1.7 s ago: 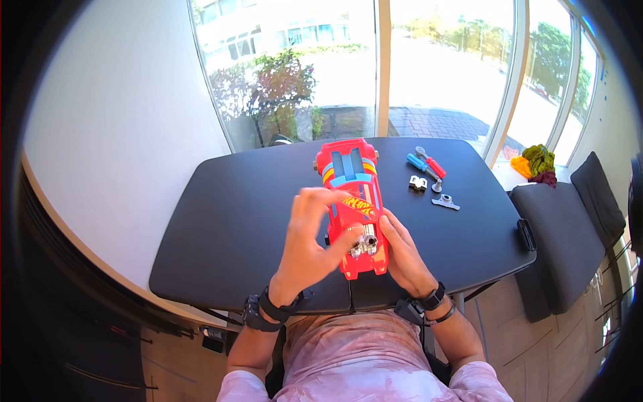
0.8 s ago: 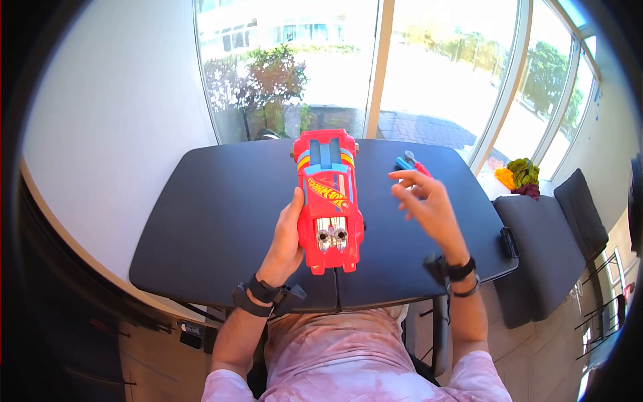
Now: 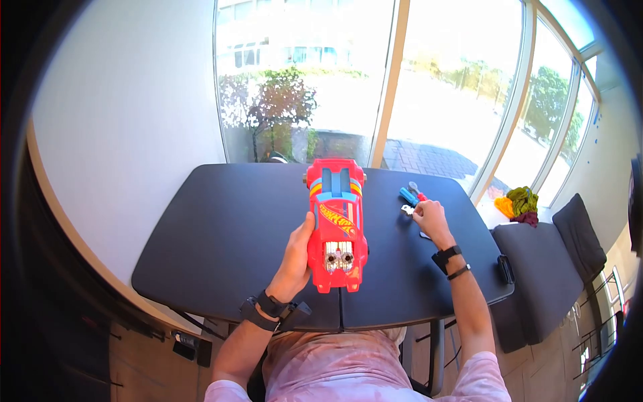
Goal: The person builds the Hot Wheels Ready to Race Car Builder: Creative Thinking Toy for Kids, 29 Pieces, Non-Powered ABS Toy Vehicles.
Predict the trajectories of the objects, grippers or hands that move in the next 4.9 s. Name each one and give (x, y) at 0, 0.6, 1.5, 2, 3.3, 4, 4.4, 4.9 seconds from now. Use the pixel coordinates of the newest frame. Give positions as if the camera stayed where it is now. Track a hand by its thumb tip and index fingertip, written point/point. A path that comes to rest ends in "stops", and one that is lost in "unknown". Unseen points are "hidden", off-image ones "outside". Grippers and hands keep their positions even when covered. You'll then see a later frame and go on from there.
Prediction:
red and yellow Hot Wheels toy car: (337, 221) (335, 220) (333, 219) (331, 217) (317, 211) stops
chrome toy engine piece: (409, 210) (335, 185) (331, 179) (327, 179) hidden hidden hidden hidden
gray toy bumper with ring tab: (425, 236) (425, 236) (425, 236) (425, 236) (425, 236) (427, 234) (424, 233) (397, 185)
left hand: (307, 213)/(331, 218) (307, 212)/(330, 215) (305, 212)/(327, 213) (303, 210)/(325, 209) (284, 204)/(318, 197) stops
right hand: (415, 213)/(416, 213) (355, 195)/(356, 193) (350, 188)/(342, 182) (348, 206)/(345, 195) (351, 233)/(351, 227) (430, 230)/(431, 226) (430, 232)/(431, 229) (405, 186)/(404, 177)

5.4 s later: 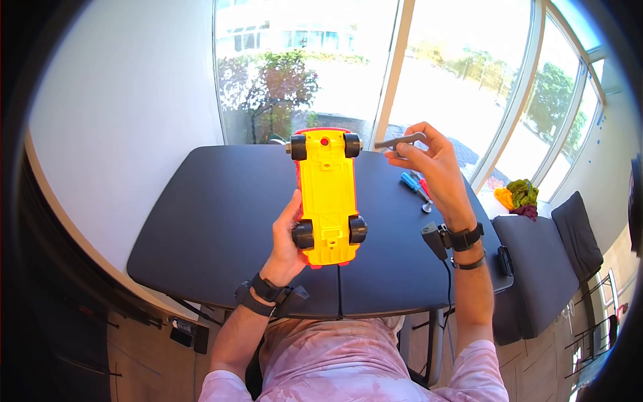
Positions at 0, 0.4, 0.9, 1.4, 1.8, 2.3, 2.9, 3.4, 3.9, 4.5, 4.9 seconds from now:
gray toy bumper with ring tab: (400, 142) (366, 127) (326, 131) (327, 133) (327, 135) (326, 136) (327, 136) (318, 134) stops
gray plastic screw: (427, 207) hidden hidden hidden hidden (425, 208) (402, 138) (325, 136) (322, 142) stops
right hand: (399, 148)/(398, 136) (376, 124)/(369, 120) (335, 128)/(332, 127) (333, 132)/(329, 130) (378, 119)/(375, 109) (429, 201)/(422, 196) (402, 148)/(398, 138) (333, 143)/(332, 129) (333, 150)/(328, 138) (328, 160)/(334, 145) (336, 157)/(334, 141)

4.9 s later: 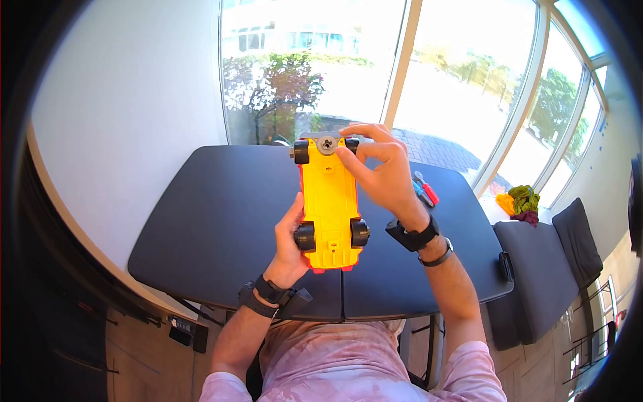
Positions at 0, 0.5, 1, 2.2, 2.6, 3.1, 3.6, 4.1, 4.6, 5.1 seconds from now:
red and yellow Hot Wheels toy car: (330, 200) (332, 200) (334, 199) (370, 237) (371, 208) (371, 198) (363, 200) (350, 204) (344, 214) (343, 214)
chrome toy engine piece: hidden hidden hidden (377, 241) (364, 255) (367, 244) (364, 236) (349, 228) (344, 232) (343, 231)
gray toy bumper with ring tab: (327, 136) (328, 134) (329, 134) (395, 281) hidden hidden hidden hidden hidden hidden
left hand: (298, 193)/(331, 186) (301, 194)/(334, 188) (300, 194)/(333, 189) (347, 251)/(367, 213) (324, 204)/(317, 178) (343, 222)/(341, 192) (337, 217)/(335, 198) (333, 213)/(328, 203) (333, 224)/(331, 220) (332, 219)/(323, 214)
right hand: (343, 159)/(340, 144) (339, 153)/(334, 134) (338, 153)/(339, 130) (424, 211)/(367, 234) (386, 245)/(375, 215) (387, 232)/(379, 205) (387, 225)/(379, 203) (365, 220)/(359, 208) (356, 225)/(352, 224) (356, 222)/(354, 219)

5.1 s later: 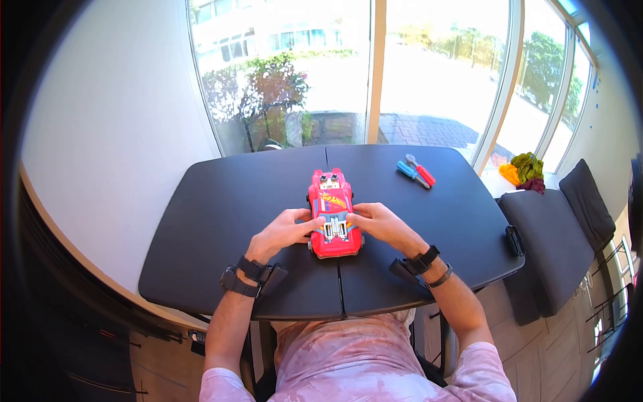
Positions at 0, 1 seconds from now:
left hand: (322, 218)/(315, 214) (237, 223)/(239, 213)
right hand: (347, 217)/(347, 213) (464, 200)/(456, 193)

